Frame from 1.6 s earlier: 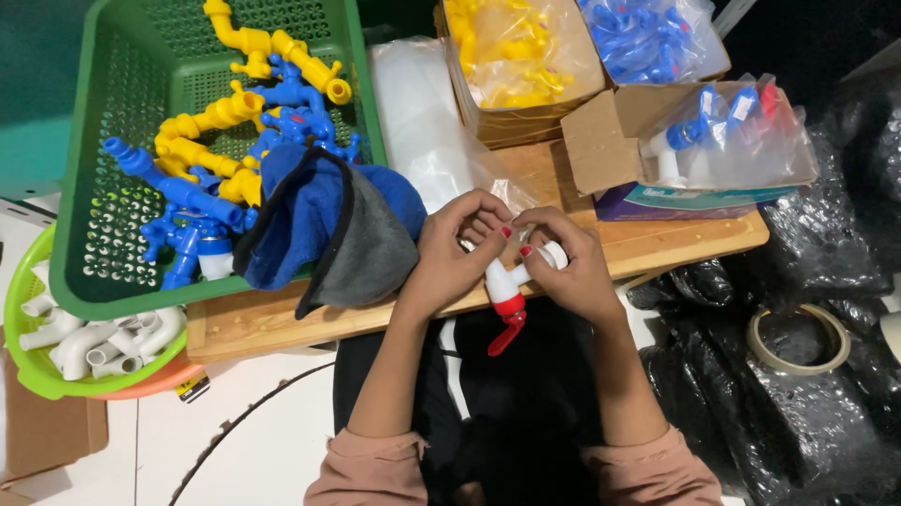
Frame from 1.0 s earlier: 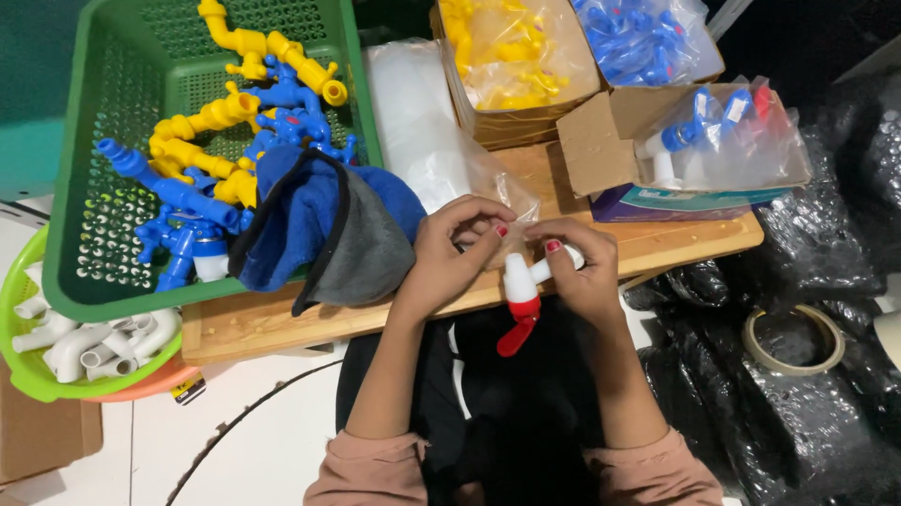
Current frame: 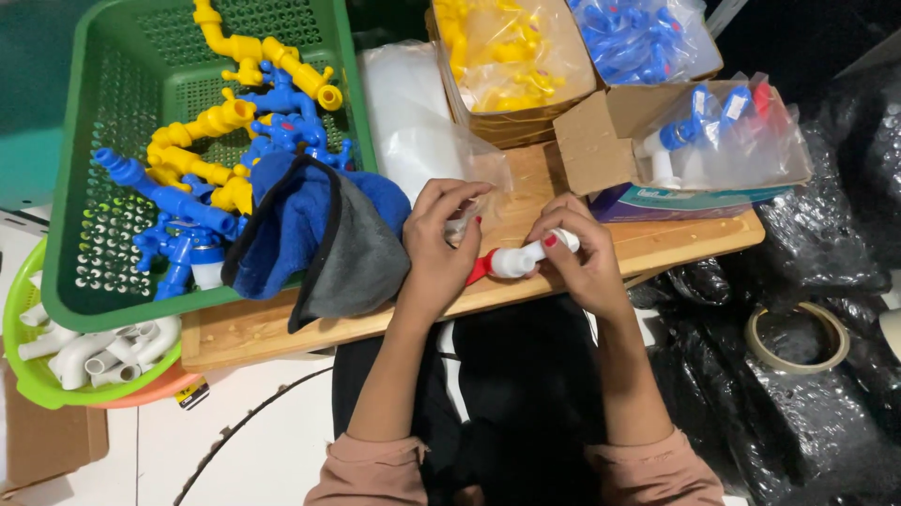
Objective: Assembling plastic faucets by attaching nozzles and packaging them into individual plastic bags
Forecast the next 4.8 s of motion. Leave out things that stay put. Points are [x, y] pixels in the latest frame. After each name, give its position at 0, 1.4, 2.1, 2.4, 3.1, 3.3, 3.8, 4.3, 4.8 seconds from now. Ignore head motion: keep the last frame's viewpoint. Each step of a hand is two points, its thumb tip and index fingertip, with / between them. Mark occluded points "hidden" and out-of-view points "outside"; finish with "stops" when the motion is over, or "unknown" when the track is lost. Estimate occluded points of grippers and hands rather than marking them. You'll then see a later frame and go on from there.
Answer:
white faucet with red handle: [515, 261] [524, 215] [515, 209] [528, 236] [511, 307] [505, 302] [507, 299] [508, 280] [514, 279]
clear plastic bag: [476, 176] [483, 171] [462, 163] [482, 181] [508, 260] [505, 260] [512, 265] [518, 293] [524, 306]
left hand: [476, 218]/[490, 187] [483, 231]/[514, 204] [522, 257]/[549, 258] [483, 260]/[441, 223] [510, 328]/[519, 290] [502, 327]/[515, 289] [519, 340]/[516, 298] [546, 378]/[531, 327] [569, 408]/[517, 343]
right hand: [546, 235]/[530, 236] [541, 235]/[549, 221] [520, 242]/[535, 208] [517, 271]/[540, 267] [522, 354]/[544, 309] [524, 380]/[534, 320] [529, 371]/[532, 346] [549, 359]/[551, 357] [564, 349]/[559, 335]

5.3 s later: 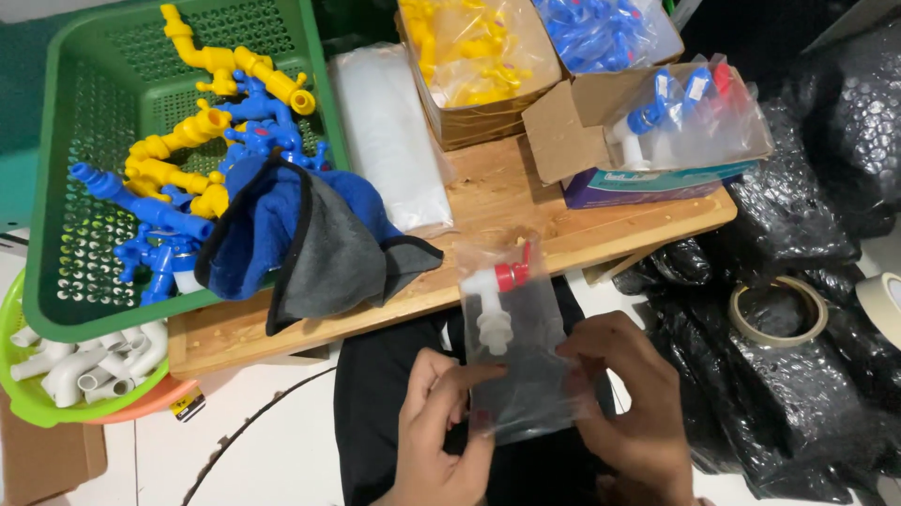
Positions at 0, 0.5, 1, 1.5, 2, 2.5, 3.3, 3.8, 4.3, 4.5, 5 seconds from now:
white faucet with red handle: [493, 291] [494, 264] [495, 238] [492, 242] [498, 236] [494, 241] [495, 251] [499, 255] [510, 275] [504, 329] [499, 269]
clear plastic bag: [514, 337] [550, 416] [511, 276] [516, 295] [520, 290] [521, 294] [517, 284] [514, 268] [539, 305] [528, 301] [524, 236]
left hand: [485, 392]/[503, 368] [477, 414]/[502, 365] [489, 335]/[498, 336] [448, 342]/[484, 312] [491, 316]/[513, 284] [494, 324]/[517, 303] [502, 333]/[514, 314] [504, 326]/[508, 318] [509, 315]/[516, 312] [496, 251]/[514, 250] [483, 189]/[485, 183]
right hand: [573, 370]/[560, 358] [588, 376]/[552, 391] [547, 325]/[509, 318] [593, 375]/[604, 299] [540, 312]/[536, 295] [543, 308]/[536, 300] [558, 304]/[548, 302] [569, 298]/[556, 296] [592, 310]/[582, 310] [595, 257]/[584, 259] [579, 194]/[567, 184]

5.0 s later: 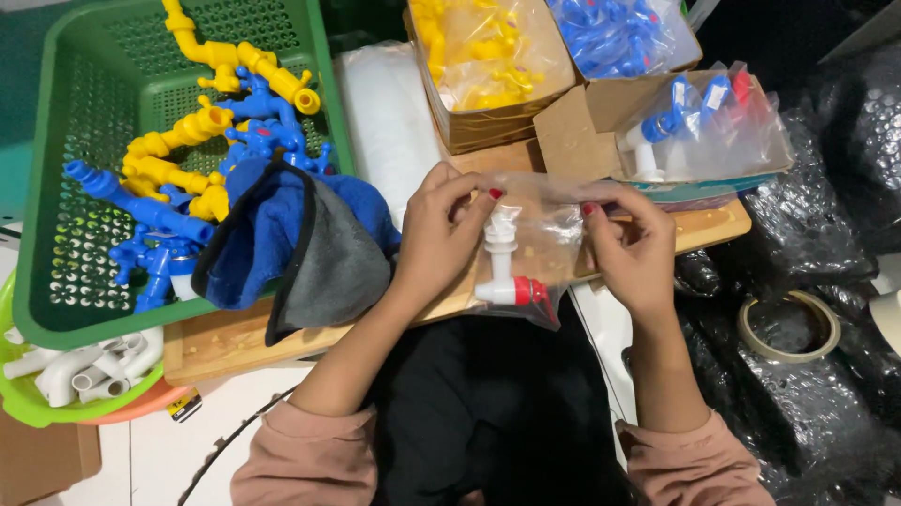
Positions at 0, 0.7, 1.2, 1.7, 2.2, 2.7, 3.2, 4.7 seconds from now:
white faucet with red handle: [505, 278] [514, 295] [486, 257] [503, 270] [504, 282] [510, 283] [511, 296] [687, 80]
clear plastic bag: [532, 245] [530, 268] [508, 220] [511, 239] [511, 254] [510, 253] [509, 275] [699, 92]
left hand: [490, 195]/[493, 189] [495, 240]/[503, 223] [478, 197]/[493, 180] [483, 247]/[501, 215] [487, 272]/[508, 232] [519, 329]/[517, 262] [501, 323]/[507, 291] [642, 50]/[643, 18]
right hand: [590, 203]/[578, 193] [573, 225]/[566, 211] [479, 293]/[474, 271] [538, 254]/[540, 220] [539, 246]/[535, 223] [548, 246]/[539, 257] [531, 305]/[513, 266] [746, 60]/[726, 59]

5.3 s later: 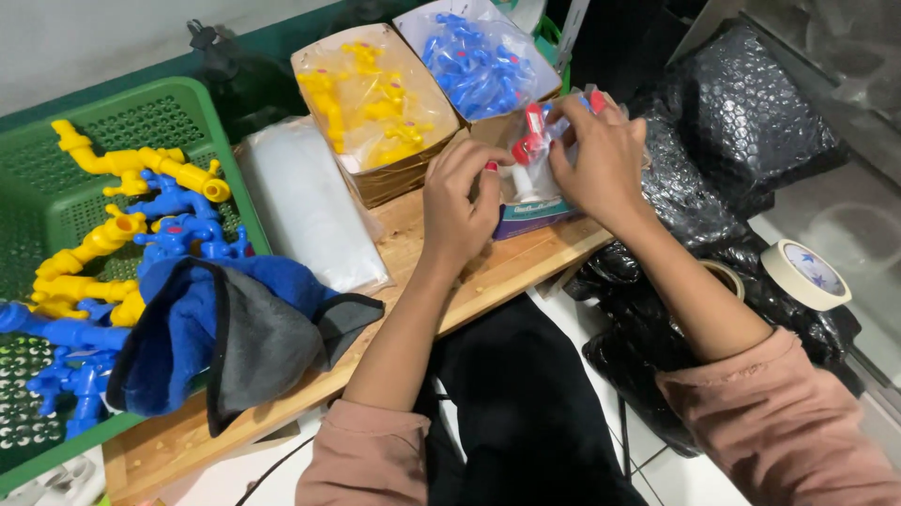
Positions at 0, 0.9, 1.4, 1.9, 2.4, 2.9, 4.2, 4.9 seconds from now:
white faucet with red handle: [527, 150] [516, 157] [507, 161] stops
clear plastic bag: [536, 152] [525, 162] stops
yellow plastic faucet: [184, 171] [184, 171] [184, 171] [184, 171] [184, 171] [155, 189] [220, 217] [356, 274]
left hand: [488, 172]/[512, 167] [483, 163]/[507, 173] [429, 188]/[467, 205] [169, 415]/[308, 365] [110, 188]/[90, 168] [135, 236]/[132, 209] [85, 251]/[103, 171] [373, 275]/[356, 246]
right hand: [559, 145]/[551, 125] [543, 142]/[537, 121] [498, 189]/[500, 137] [317, 303]/[294, 242] [151, 244]/[122, 178] [139, 255]/[135, 185] [262, 249]/[211, 173] [385, 282]/[352, 254]

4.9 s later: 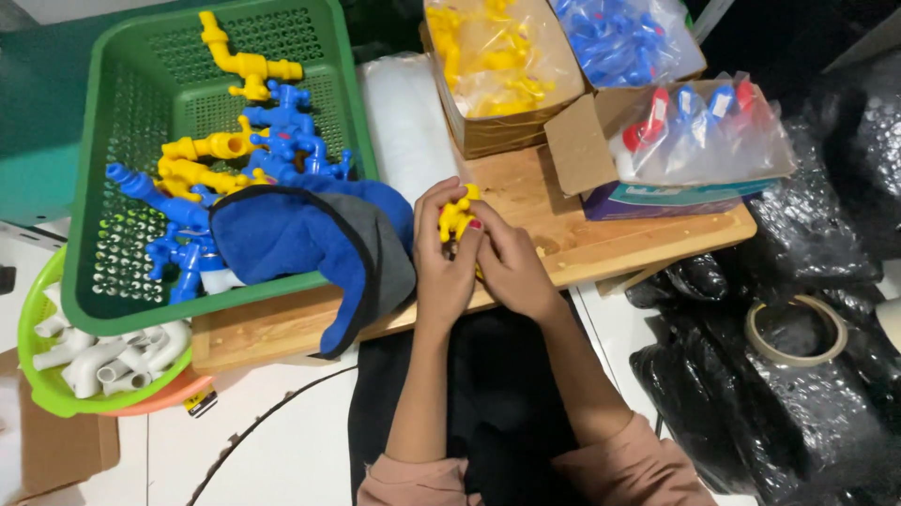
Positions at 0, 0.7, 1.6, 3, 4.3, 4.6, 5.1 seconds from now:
yellow plastic faucet: [458, 219] [450, 225] [448, 223] [470, 234] [452, 329] [439, 325] [419, 394]
blue and gray cloth: [331, 250] [331, 250] [331, 250] [331, 250] [328, 247] [375, 217] [715, 364]
left hand: [473, 224]/[464, 192] [465, 225]/[456, 198] [467, 228]/[456, 201] [489, 248]/[456, 239] [439, 345]/[443, 276] [426, 332]/[410, 269] [381, 380]/[402, 311]
right hand: [478, 236]/[453, 200] [470, 232]/[441, 204] [473, 234]/[444, 210] [480, 249]/[490, 212] [405, 247]/[396, 192] [470, 217]/[476, 224] [791, 301]/[765, 317]

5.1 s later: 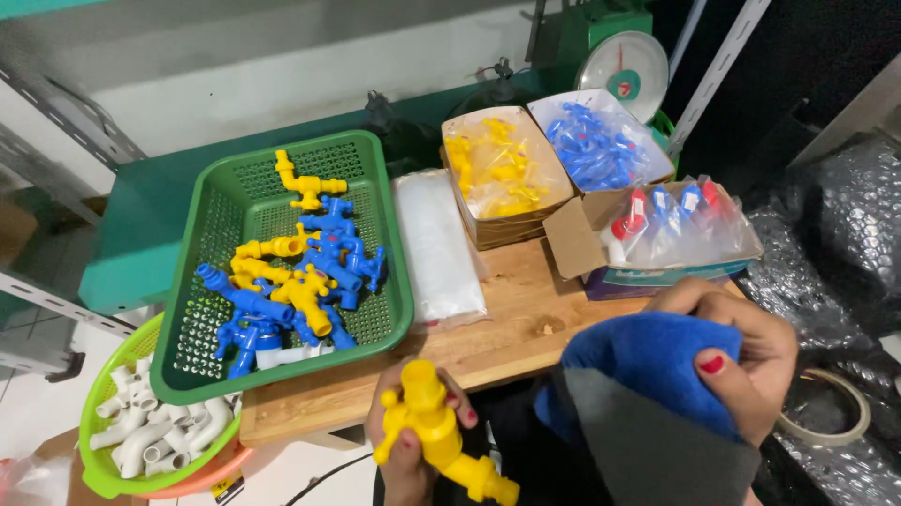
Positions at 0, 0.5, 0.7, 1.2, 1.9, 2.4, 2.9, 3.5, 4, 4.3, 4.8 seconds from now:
yellow plastic faucet: [438, 436] [528, 478] [502, 462] [504, 386] [481, 301] [469, 319] [464, 313] [469, 315] [474, 315] [471, 317] [468, 318]
blue and gray cloth: [650, 401] [605, 434] [578, 422] [598, 382] [550, 358] [528, 352] [511, 355] [518, 354] [520, 363] [524, 358] [512, 360]
left hand: [409, 432]/[425, 378] [533, 451]/[537, 448] [506, 428]/[491, 437] [489, 350]/[497, 363] [484, 323]/[463, 313] [479, 332]/[463, 295] [478, 324]/[458, 293] [449, 302]/[467, 324] [473, 313]/[475, 318] [459, 310]/[464, 311] [451, 312]/[460, 322]
right hand: [704, 354]/[706, 371] [595, 408]/[624, 390] [594, 416]/[577, 364] [662, 376]/[671, 355] [593, 334]/[578, 312] [564, 322]/[519, 318] [513, 302]/[513, 309] [526, 310]/[517, 322] [524, 290]/[524, 329] [560, 287]/[538, 307] [516, 341]/[514, 300]

